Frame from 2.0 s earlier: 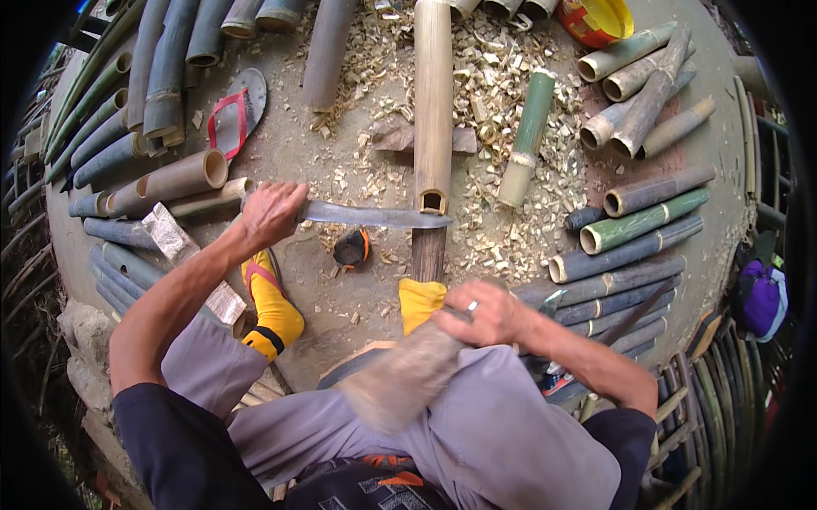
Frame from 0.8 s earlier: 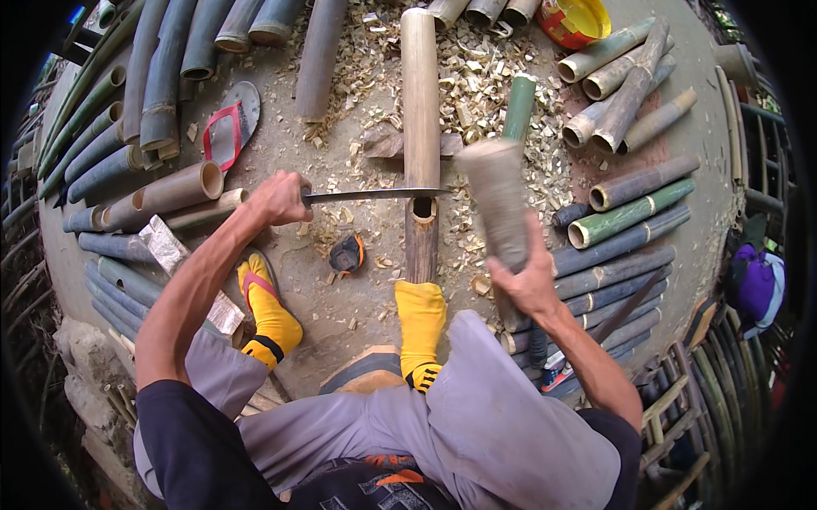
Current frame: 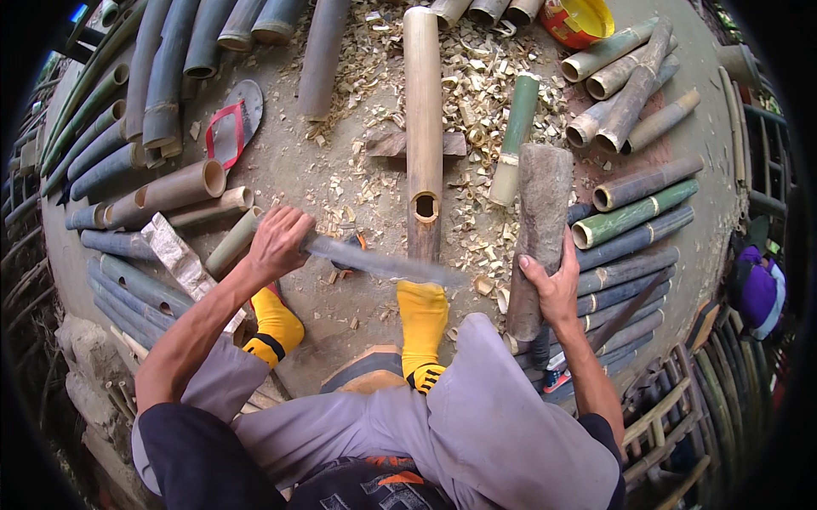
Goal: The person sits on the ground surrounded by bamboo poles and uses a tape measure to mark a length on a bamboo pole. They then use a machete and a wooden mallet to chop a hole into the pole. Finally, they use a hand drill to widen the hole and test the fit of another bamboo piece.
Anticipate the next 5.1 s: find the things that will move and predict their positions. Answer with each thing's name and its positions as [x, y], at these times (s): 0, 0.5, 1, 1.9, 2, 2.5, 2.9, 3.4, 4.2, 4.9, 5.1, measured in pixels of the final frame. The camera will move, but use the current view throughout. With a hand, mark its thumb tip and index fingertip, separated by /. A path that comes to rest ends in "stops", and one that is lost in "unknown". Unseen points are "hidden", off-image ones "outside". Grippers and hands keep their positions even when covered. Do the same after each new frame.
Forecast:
long machete: [364, 260] [356, 215] [449, 111] [619, 281] stops
wooden log mallet: [540, 229] [442, 234] [488, 152] [491, 164] [491, 164] [491, 164] [491, 164] [491, 164] [491, 164] [519, 139] [527, 150]
black and orange tape measure: [350, 249] [350, 249] [350, 249] [350, 249] [350, 249] [350, 249] [350, 249] [350, 249] [350, 249] [350, 249] [333, 228]
left hand: [303, 238]/[306, 226] [308, 224]/[312, 208] [479, 225]/[464, 210] [403, 262]/[392, 270] [406, 263]/[395, 270] [372, 221]/[398, 219] [376, 214]/[391, 225] [346, 205]/[343, 191] [398, 232]/[388, 215] [370, 233]/[363, 213] [344, 245]/[335, 217]
right hand: [522, 263]/[551, 221] [445, 278]/[475, 223] [475, 246]/[508, 195] [549, 313]/[568, 301] [542, 319]/[560, 307] [603, 335]/[615, 330] [604, 329]/[612, 325] [460, 236]/[472, 225] [539, 312]/[560, 297] [532, 186]/[550, 162] [523, 206]/[531, 183]

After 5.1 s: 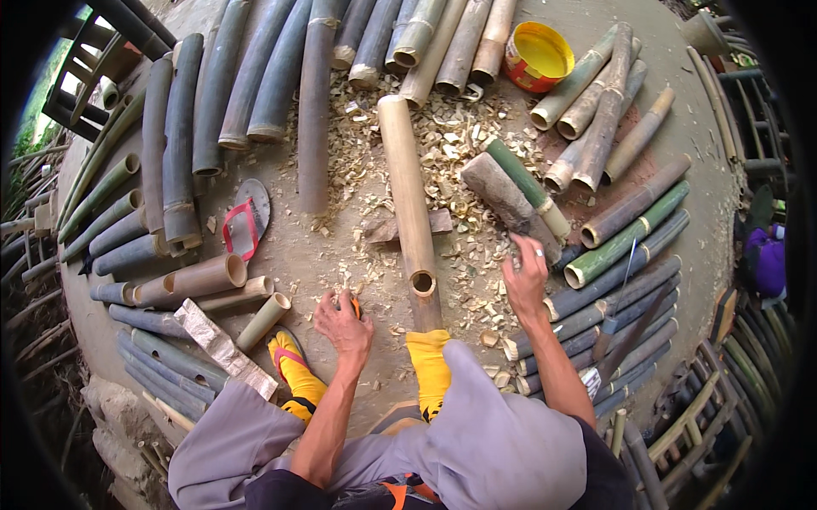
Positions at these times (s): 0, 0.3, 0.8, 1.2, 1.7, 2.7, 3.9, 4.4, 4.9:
curved carving knife with black handle: [550, 348] [550, 348] [551, 361] [585, 123] [560, 135] [451, 311] [451, 307] [450, 281] [448, 287]
black and orange tape measure: [345, 306] [334, 288] stops
left hand: [357, 318]/[346, 294] [340, 306]/[319, 281] [373, 292]/[364, 275] [357, 299]/[351, 283] [386, 289]/[381, 277] [450, 301]/[467, 310] [452, 298]/[466, 308] [443, 279]/[461, 274] [445, 278]/[461, 281]
right hand: [511, 261]/[516, 239] [551, 360]/[574, 337] [538, 385]/[553, 369] [581, 129]/[584, 115] [554, 147]/[562, 119] [491, 333]/[455, 302] [470, 321]/[461, 304] [468, 290]/[462, 279] [465, 299]/[462, 285]

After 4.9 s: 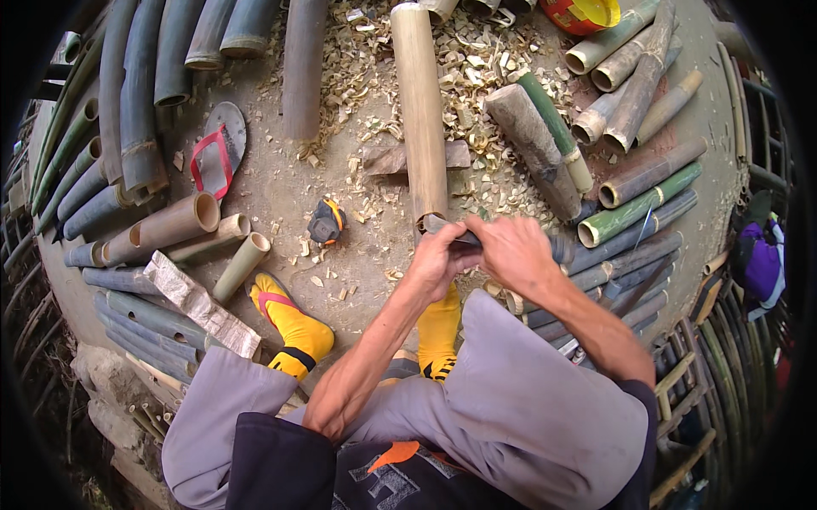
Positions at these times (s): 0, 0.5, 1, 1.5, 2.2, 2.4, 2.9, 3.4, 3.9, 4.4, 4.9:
curved carving knife with black handle: [470, 236] [468, 225] [393, 274] [373, 209] [357, 260] [354, 246] [423, 295] [365, 229] [360, 258] [387, 279] [398, 193]
left hand: [460, 221]/[476, 225] [491, 284]/[485, 254] [388, 309]/[373, 290] [333, 195]/[342, 182] [330, 268]/[330, 250] [319, 253]/[326, 233] [429, 333]/[413, 312] [332, 239]/[333, 220] [341, 275]/[338, 256] [372, 305]/[362, 285] [354, 174]/[356, 162]
right hand: [481, 247]/[478, 232] [483, 250]/[492, 206] [383, 291]/[375, 284] [367, 221]/[378, 184] [374, 275]/[361, 249] [359, 259]/[354, 224] [423, 313]/[419, 309] [379, 239]/[368, 211] [378, 268]/[364, 249] [386, 285]/[375, 278] [396, 200]/[398, 172]

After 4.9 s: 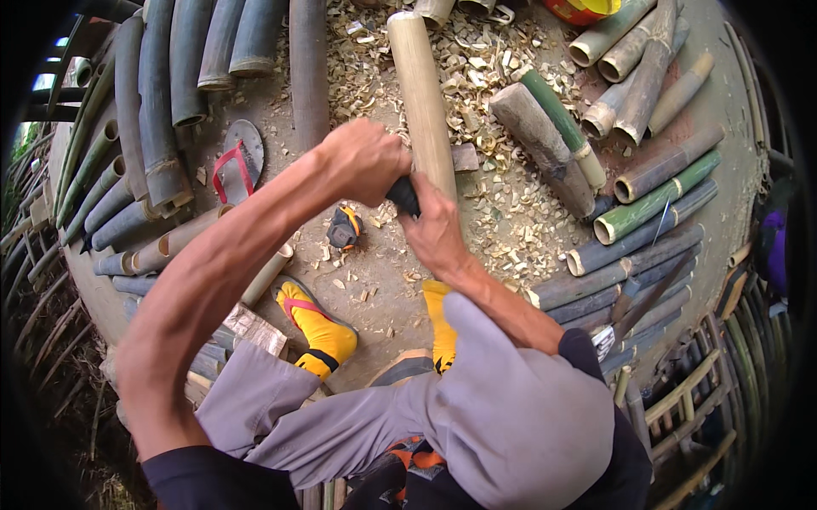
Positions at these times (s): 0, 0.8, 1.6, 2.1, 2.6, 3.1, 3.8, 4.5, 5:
curved carving knife with black handle: [407, 200] [396, 263] [464, 250] [489, 254] [478, 226] [474, 264] [483, 202] [574, 313] [579, 310]
left hand: [364, 184]/[366, 173] [375, 294]/[371, 268] [471, 326]/[447, 261] [486, 236]/[500, 252] [476, 222]/[494, 203] [477, 251]/[491, 258] [447, 212]/[467, 197] [297, 206]/[288, 196] [308, 229]/[294, 215]
right hand: [406, 206]/[406, 181] [391, 268]/[385, 261] [458, 268]/[459, 226] [504, 277]/[497, 240] [513, 219]/[490, 214] [488, 286]/[476, 258] [476, 209]/[472, 199] [560, 316]/[577, 306] [566, 301]/[582, 285]

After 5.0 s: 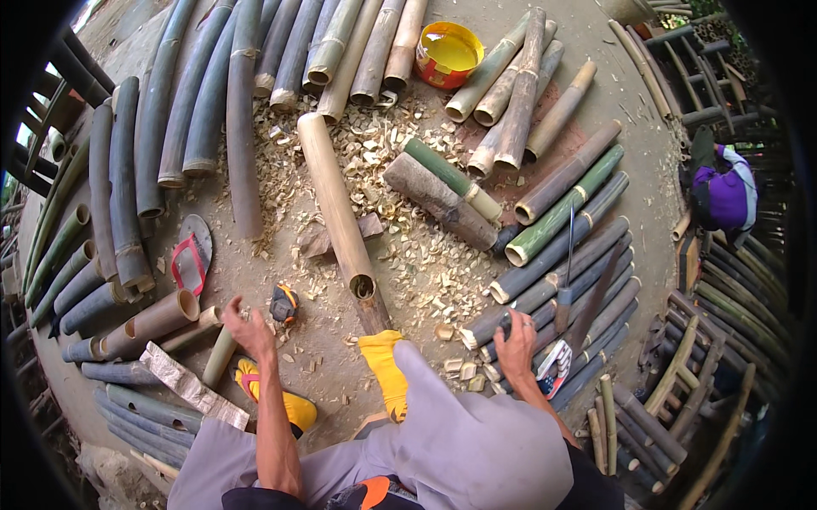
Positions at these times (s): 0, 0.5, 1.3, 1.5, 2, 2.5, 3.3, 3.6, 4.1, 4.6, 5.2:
short green bamboo piece: [453, 180] [450, 181] [354, 265] [355, 254] [376, 292] [344, 300] [373, 297] [378, 318] [455, 224] [428, 186] [428, 186]
long gray-brown bamboo pole: [240, 121] [240, 121] [240, 121] [240, 121] [240, 121] [240, 121] [240, 121] [240, 121] [240, 121] [237, 136] [252, 268]
left hand: [251, 311]/[238, 299] [238, 336]/[216, 320] [364, 270]/[355, 236] [371, 285]/[351, 237] [386, 314]/[378, 269] [346, 300]/[333, 265] [380, 300]/[370, 262] [415, 303]/[396, 279] [390, 276]/[378, 249] [273, 227]/[258, 217] [259, 239]/[262, 240]
right hand: [502, 330]/[511, 311] [483, 214]/[489, 192] [378, 332]/[385, 290] [366, 312]/[368, 277] [385, 269]/[374, 253] [285, 325]/[295, 299] [383, 277]/[364, 258] [394, 327]/[391, 334] [448, 239]/[471, 192] [396, 276]/[395, 251] [333, 375]/[325, 329]

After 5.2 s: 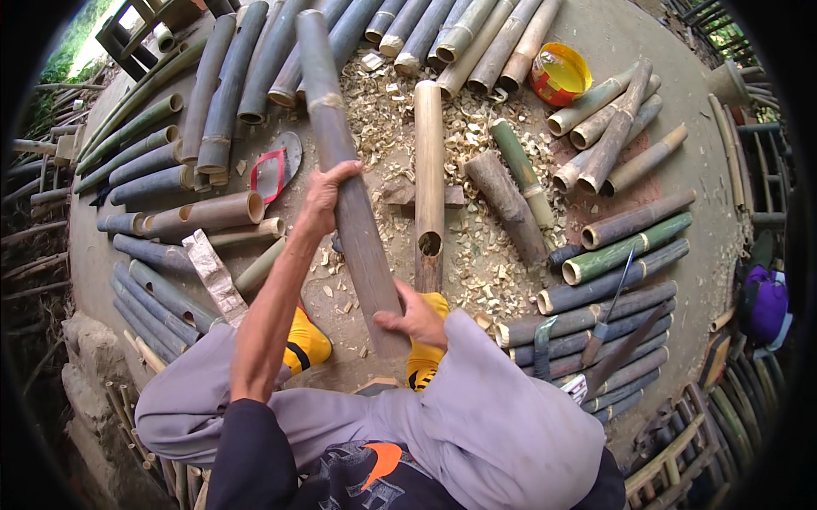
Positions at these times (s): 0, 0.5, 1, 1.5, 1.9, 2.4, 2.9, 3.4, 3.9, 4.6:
tan bamboo pole with a hole: [430, 223] [430, 223] [430, 223] [430, 223] [442, 231] [475, 152] [394, 238] [396, 241] [399, 241] [393, 241]
long gray-brown bamboo pole: [346, 185] [319, 150] [253, 104] [199, 192] [260, 205] [322, 181] [354, 193] [357, 213] [357, 213] [343, 229]
left hand: [359, 166]/[359, 172] [344, 144]/[332, 125] [239, 58]/[260, 51] [271, 200]/[252, 172] [311, 240]/[304, 203] [353, 226]/[336, 196] [360, 243]/[351, 214] [366, 259]/[354, 227] [382, 295]/[340, 238] [385, 292]/[344, 235]
right hand: [376, 315]/[384, 272] [482, 264]/[485, 250] [512, 309]/[516, 292] [570, 259]/[567, 233] [435, 245]/[459, 227] [455, 150]/[473, 139] [380, 242]/[395, 239] [379, 248]/[400, 243] [381, 252]/[398, 246] [562, 284]/[569, 264]

